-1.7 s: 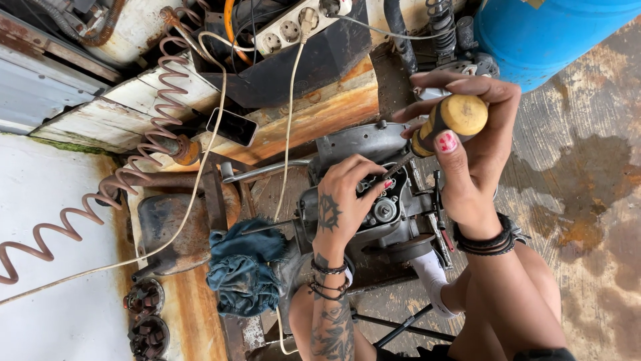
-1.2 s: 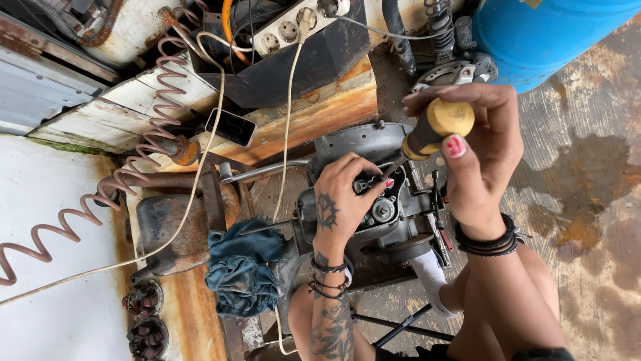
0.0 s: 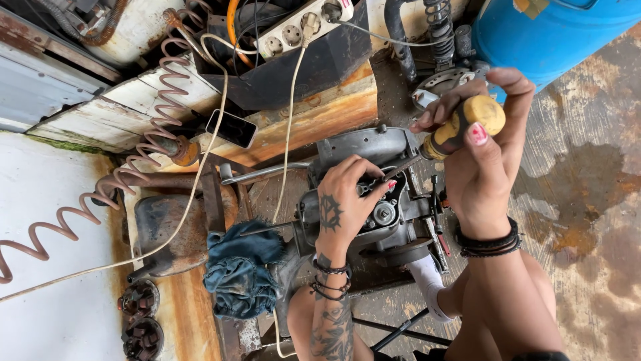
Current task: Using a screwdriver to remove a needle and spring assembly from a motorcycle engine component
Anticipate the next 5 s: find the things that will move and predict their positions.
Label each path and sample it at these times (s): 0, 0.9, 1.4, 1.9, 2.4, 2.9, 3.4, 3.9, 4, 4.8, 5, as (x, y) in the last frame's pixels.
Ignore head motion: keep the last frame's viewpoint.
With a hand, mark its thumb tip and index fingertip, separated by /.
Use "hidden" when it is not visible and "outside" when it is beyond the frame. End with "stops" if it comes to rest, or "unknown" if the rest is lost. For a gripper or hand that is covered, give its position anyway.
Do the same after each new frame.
yellow and black screwdriver: (449, 136) (447, 135) (437, 137) (526, 153) (398, 169) (403, 173) (469, 178) (502, 195) (500, 197) (525, 214) (526, 211)
metal needle with coil spring: hidden hidden hidden hidden hidden (344, 170) (380, 193) (410, 216) (407, 221) (413, 238) (411, 238)
left hand: (395, 180)/(379, 178) (395, 177)/(387, 173) (392, 184)/(385, 176) (390, 182)/(373, 183) (377, 177)/(370, 159) (347, 171)/(325, 140) (375, 202)/(359, 183) (406, 220)/(391, 207) (403, 222)/(388, 211) (402, 251)/(374, 242) (394, 253)/(371, 246)
right hand: (471, 128)/(491, 82) (498, 124)/(472, 104) (484, 130)/(444, 105) (542, 100)/(528, 120) (380, 177)/(382, 167) (378, 178)/(373, 172) (414, 177)/(425, 162) (440, 207)/(461, 190) (438, 210)/(459, 193) (458, 228)/(484, 207) (456, 224)/(487, 205)

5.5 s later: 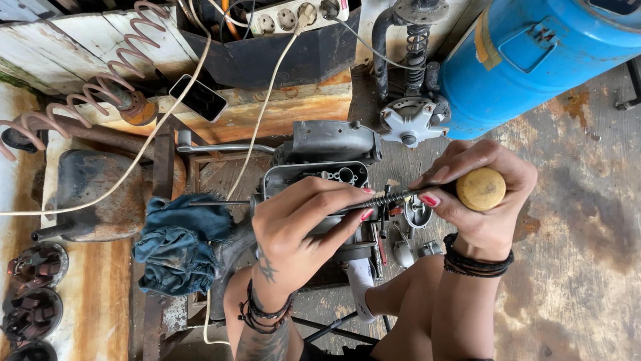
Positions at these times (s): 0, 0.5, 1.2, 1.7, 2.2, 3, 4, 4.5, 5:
yellow and black screwdriver: (477, 190) (461, 188) (455, 190) (444, 189) (442, 187) (429, 190) (394, 131) (330, 163) (272, 175)
metal needle with coil spring: (381, 201) (383, 200) (387, 199) (381, 199) (383, 197) (348, 189) (264, 192) (217, 203) (188, 213)
left hand: (371, 206)/(368, 192) (371, 205)/(369, 195) (384, 205)/(378, 192) (374, 201)/(372, 189) (375, 199)/(374, 188) (337, 192)/(336, 179) (249, 192)/(255, 186) (199, 210)/(214, 193) (165, 224)/(194, 202)
right hand: (422, 194)/(441, 181) (417, 192)/(425, 187) (408, 196)/(424, 192) (394, 194)/(411, 190) (391, 194)/(408, 190) (380, 199)/(389, 187) (371, 134)/(387, 118) (316, 164)/(346, 140) (259, 188)/(253, 157)

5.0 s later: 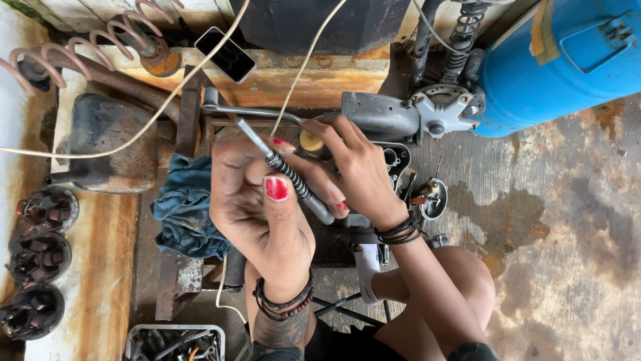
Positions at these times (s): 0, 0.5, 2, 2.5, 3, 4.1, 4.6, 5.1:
metal needle with coil spring: (286, 171) (271, 175) (385, 248) (366, 231) (349, 217) (338, 246) (343, 249) (372, 284)
red-handled wire brush: (393, 236) (393, 236) (393, 236) (395, 225) (422, 218) (371, 259) (366, 270) (450, 264)
left hand: (274, 181)/(283, 160) (266, 190)/(268, 168) (387, 250)/(383, 248) unknown
right hand: (307, 157)/(306, 122) (397, 132)/(417, 83) (416, 253)/(414, 254) (389, 232)/(394, 227) (412, 226)/(411, 227) (379, 236)/(362, 220) (374, 247)/(349, 234) (441, 237)/(417, 225)

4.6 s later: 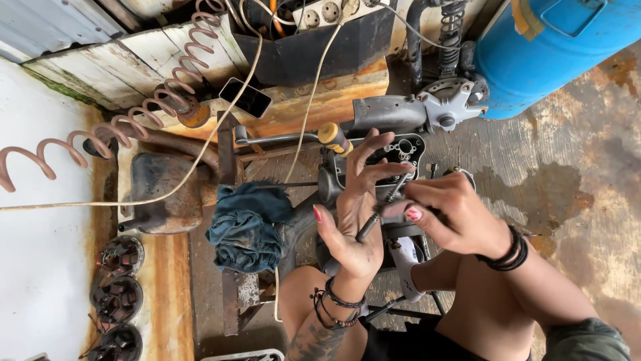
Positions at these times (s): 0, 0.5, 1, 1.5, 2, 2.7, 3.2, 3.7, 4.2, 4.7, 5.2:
metal needle with coil spring: (382, 209) (410, 221) (442, 236) (441, 236) (430, 241) (503, 201) (464, 260) (458, 255) (461, 265) (452, 276) (473, 278)
red-handled wire brush: (403, 209) (454, 184) (461, 208) (442, 239) (466, 204) (626, 205) (558, 267) (502, 251) (503, 249) (500, 255) (532, 246)
left hand: (317, 209)/(407, 174) (331, 251)/(426, 180) (368, 294)/(453, 190) (370, 296)/(453, 198) (367, 297)/(452, 196) (465, 218)/(460, 189) (447, 223)/(428, 248) (455, 229)/(436, 245) (459, 238)/(434, 257) (472, 235)/(439, 244) (470, 247)/(444, 263)
right hand: (408, 214)/(385, 212) (465, 191)/(444, 193) (469, 217)/(444, 210) (453, 236)/(435, 225) (471, 215)/(453, 213) (527, 205)/(535, 196) (606, 279)/(503, 248) (491, 240)/(487, 233) (497, 238)/(493, 230) (491, 244)/(492, 234) (523, 236)/(508, 221)

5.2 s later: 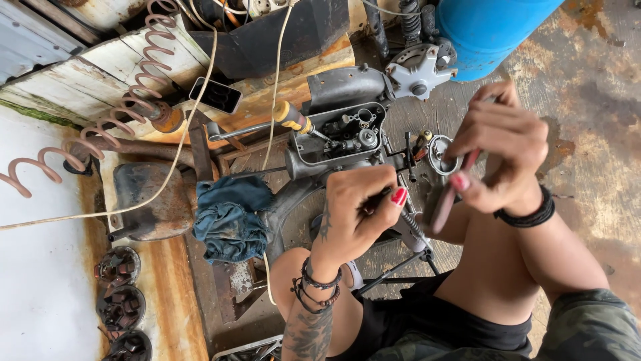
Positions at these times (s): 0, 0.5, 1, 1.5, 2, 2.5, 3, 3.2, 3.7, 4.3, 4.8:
metal needle with coil spring: (409, 221) (404, 223) (399, 218) (399, 186) (379, 184) (391, 186) (398, 186) (392, 187) (388, 186) (386, 186) (386, 178)
red-handled wire brush: (456, 180) (445, 192) (451, 134) (482, 170) (461, 186) (437, 183) (439, 181) (433, 181) (430, 177) (419, 184) (441, 167)
left hand: (400, 192)/(385, 212) (406, 195)/(388, 218) (384, 186)/(375, 212) (395, 192)/(377, 178) (379, 170)/(376, 172) (377, 173)/(376, 169) (389, 180)/(386, 173) (382, 184)/(376, 170) (387, 180)/(383, 164) (392, 192)/(381, 173) (384, 182)/(387, 170)
right hand: (453, 175)/(447, 166) (440, 190)/(441, 176) (465, 147)/(435, 136) (419, 186)/(418, 185) (480, 204)/(428, 168) (444, 192)/(416, 191) (442, 188)/(432, 180) (436, 190)/(422, 181) (435, 184)/(440, 176) (428, 188)/(436, 183) (444, 169)/(444, 167)

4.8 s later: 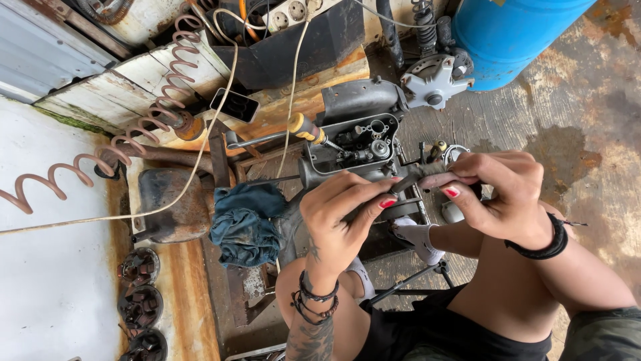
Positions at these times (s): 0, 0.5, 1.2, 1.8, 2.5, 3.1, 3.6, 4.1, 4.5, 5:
metal needle with coil spring: (393, 190) (393, 196) (399, 194) (397, 193) (396, 193) (396, 194) (397, 198) (405, 198) (411, 217) (406, 202)
red-handled wire brush: (449, 179) (424, 199) (441, 179) (438, 181) (440, 180) (432, 189) (447, 177) (449, 179) (454, 179) (433, 194)
left hand: (391, 194)/(394, 182) (383, 193)/(392, 182) (402, 210)/(401, 186) (394, 204)/(403, 185) (395, 204)/(403, 181) (399, 211)/(399, 182) (401, 215)/(399, 186) (399, 214)/(407, 198) (409, 228)/(408, 212) (408, 218)/(410, 180)
right hand: (451, 182)/(452, 179) (430, 204)/(436, 191) (448, 183)/(437, 173) (447, 185)/(443, 173) (449, 186)/(448, 173) (437, 198)/(443, 186) (453, 183)/(454, 174) (453, 182)/(459, 178) (455, 180)/(461, 167) (450, 204)/(444, 182)

